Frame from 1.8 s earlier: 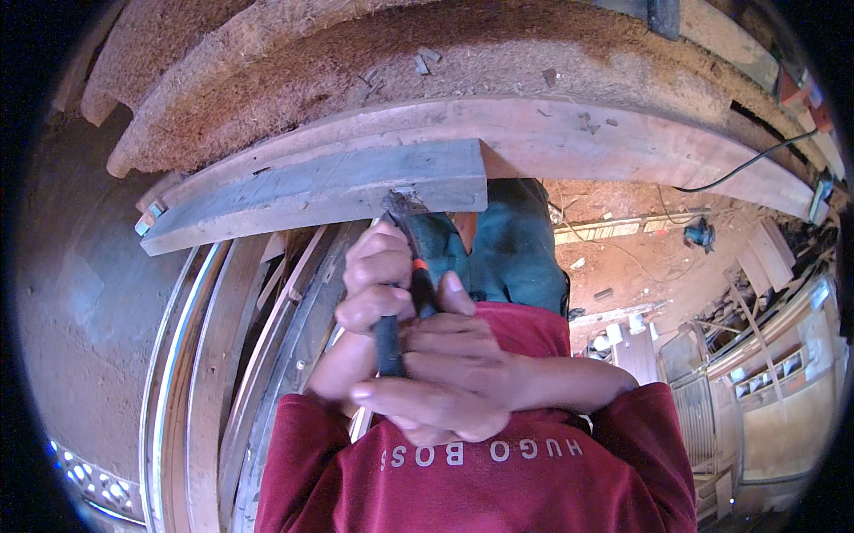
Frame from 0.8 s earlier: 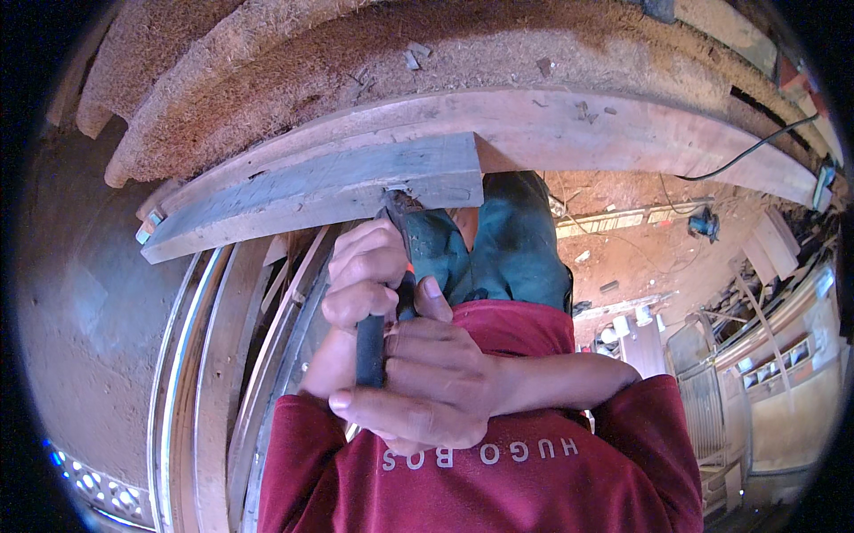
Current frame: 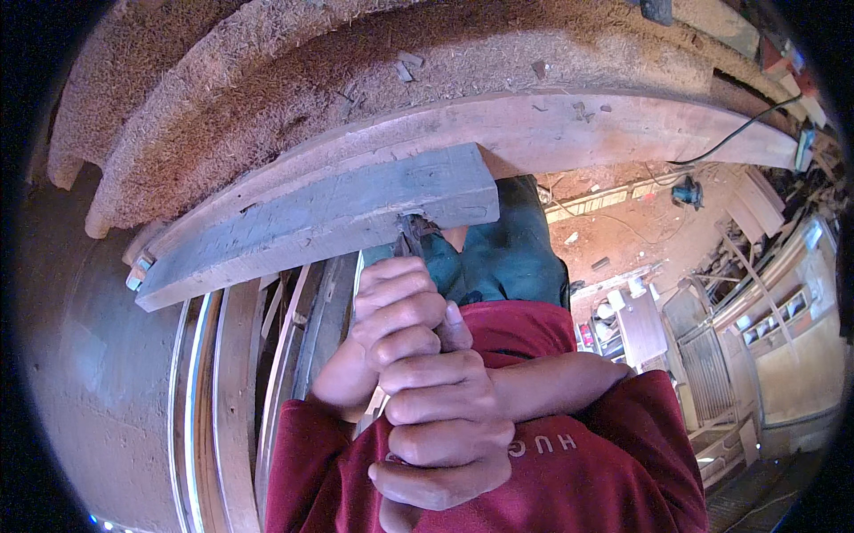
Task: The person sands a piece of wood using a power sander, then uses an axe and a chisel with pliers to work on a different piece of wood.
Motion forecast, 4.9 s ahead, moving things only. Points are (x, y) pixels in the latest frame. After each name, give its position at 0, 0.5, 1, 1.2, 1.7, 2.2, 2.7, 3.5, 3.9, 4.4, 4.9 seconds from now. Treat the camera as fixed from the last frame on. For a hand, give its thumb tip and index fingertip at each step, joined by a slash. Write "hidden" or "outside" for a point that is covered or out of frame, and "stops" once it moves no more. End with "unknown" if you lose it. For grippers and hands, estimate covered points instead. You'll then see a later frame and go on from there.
pliers with black and orange handles: (418, 313) (410, 303) (403, 305) (396, 304) (183, 330) (181, 117) (192, 84) (190, 100) stops
chisel with wooden handle: hidden hidden hidden hidden outside outside outside outside (631, 315) (540, 306) (530, 321)
small axe with dark handle: (655, 9) (655, 9) (655, 9) (655, 9) (655, 9) (655, 9) (655, 9) (799, 131) (775, 260) (726, 384) (693, 428)
left hand: (450, 337)/(417, 334) (455, 328)/(424, 339) (450, 336)/(429, 340) (440, 336)/(422, 338) (249, 271)/(223, 291) (237, 76)/(215, 45) (229, 68)/(222, 29) outside (661, 270)/(671, 263) (603, 264)/(580, 256) (598, 281)/(568, 273)
right hand: (390, 532)/(373, 464) (347, 498)/(352, 453) (338, 502)/(346, 446) (316, 489)/(329, 450) (192, 415)/(198, 401) (644, 145)/(640, 125) outside (761, 116)/(765, 102) (758, 222)/(763, 213) (714, 322)/(727, 305) (688, 359)/(702, 348)

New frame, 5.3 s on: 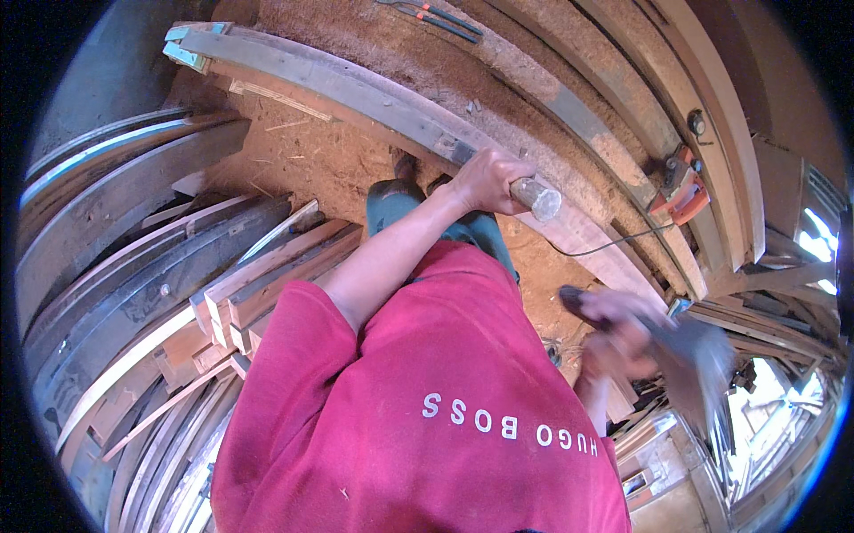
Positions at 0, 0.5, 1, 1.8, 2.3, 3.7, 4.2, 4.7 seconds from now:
chisel with wooden handle: (507, 181) (511, 177) (499, 179) (500, 188) (412, 100) (421, 113) stops
small axe with dark handle: (651, 336) (637, 327) (575, 250) (599, 264) (602, 238) (712, 64) outside hidden
left hand: (524, 200)/(521, 183) (525, 198)/(525, 182) (516, 199)/(513, 184) (518, 213)/(519, 199) (423, 72)/(414, 78) (439, 90)/(433, 90) (431, 91)/(426, 91) (435, 91)/(425, 84)
right hand: (625, 305)/(601, 295) (613, 290)/(608, 281) (554, 253)/(568, 246) (566, 263)/(574, 255) (567, 235)/(575, 234) unknown

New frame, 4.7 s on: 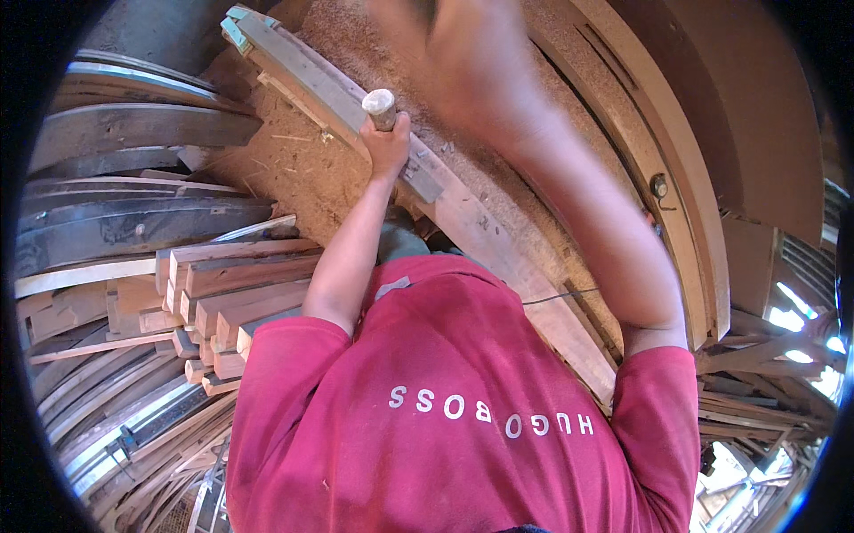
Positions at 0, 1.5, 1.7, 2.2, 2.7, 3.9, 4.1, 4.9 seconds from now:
pliers with black and orange handles: (426, 58) (426, 58) (426, 58) (426, 58) (426, 58) (429, 45) (435, 28) (390, 168)
chisel with wooden handle: (383, 125) (374, 191) (412, 225) (399, 214) (490, 203) (548, 142) stops
small axe with dark handle: hidden (509, 222) (513, 223) (526, 234) (552, 213) (578, 178) stops
left hand: (403, 112)/(397, 107) (402, 194)/(410, 177) (423, 241)/(433, 222) (411, 219)/(412, 196) (490, 208)/(494, 206) (411, 52)/(428, 40) (425, 44)/(437, 20) (391, 187)/(400, 162)
right hand: (395, 45)/(417, 29) (496, 233)/(498, 242) (500, 232)/(504, 243) (513, 242)/(516, 252) (541, 209)/(538, 219) (541, 195)/(547, 191) (489, 180)/(502, 174) (365, 169)/(412, 155)

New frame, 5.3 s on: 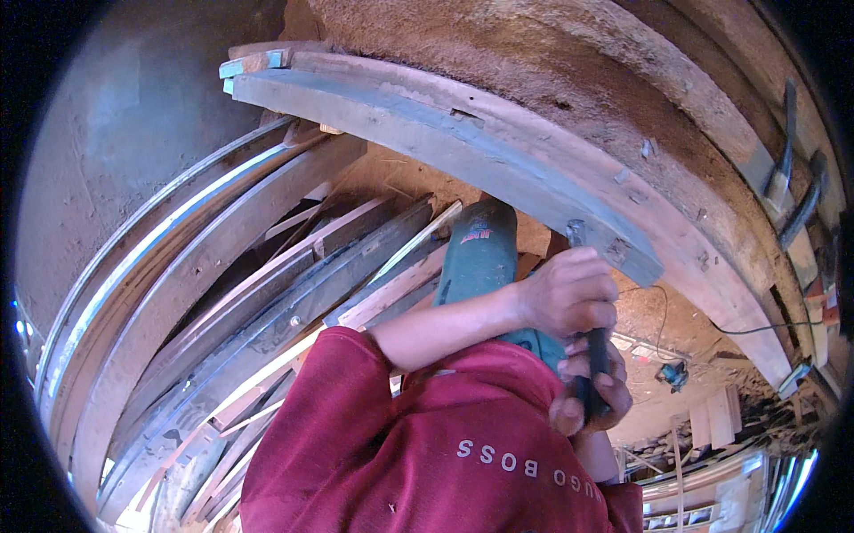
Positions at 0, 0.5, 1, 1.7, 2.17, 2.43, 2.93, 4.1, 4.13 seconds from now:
pliers with black and orange handles: (591, 326) (619, 306) (615, 300) (591, 298) (579, 291) (588, 320) (647, 333) (650, 302) (648, 301)
left hand: (603, 333)/(604, 316) (426, 189)/(410, 156) (385, 165)/(382, 130) (441, 205)/(465, 173) (528, 270)/(544, 247) (614, 321)/(611, 311) (638, 323)/(645, 317) (645, 315)/(636, 309) (644, 314)/(633, 308)
right hand: (568, 411)/(611, 372) (625, 398)/(642, 373) (624, 402)/(648, 353) (585, 398)/(605, 367) (540, 381)/(573, 360) (547, 398)/(572, 377) (588, 416)/(662, 378) (638, 422)/(662, 390) (639, 419)/(662, 389)

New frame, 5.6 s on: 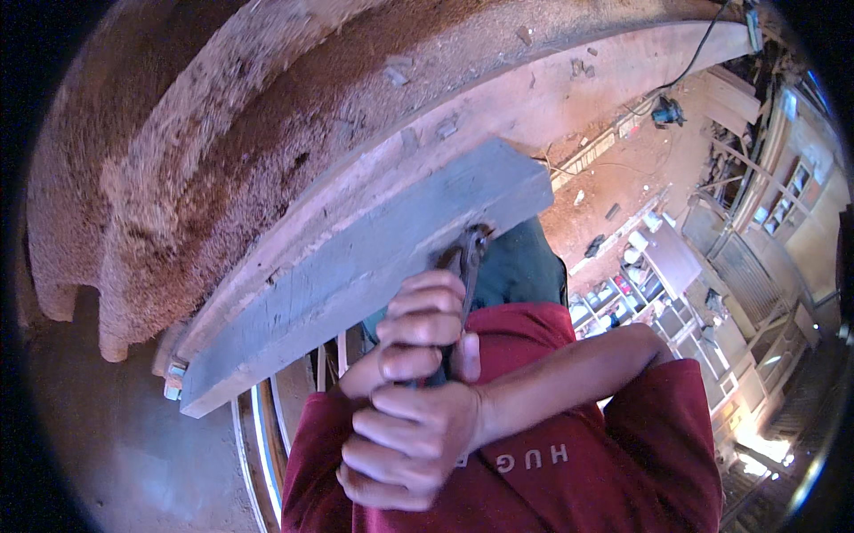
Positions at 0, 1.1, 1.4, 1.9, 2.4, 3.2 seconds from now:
pliers with black and orange handles: (444, 310) (575, 326) (584, 321) (470, 324) outside outside
left hand: (496, 338)/(446, 355) (579, 322)/(532, 328) (578, 325)/(532, 325) (553, 358)/(490, 351) outside/(188, 522) (508, 302)/(482, 298)
right hand: (382, 475)/(385, 461) (579, 506)/(516, 489) (589, 496)/(544, 466) (378, 466)/(372, 439) unknown

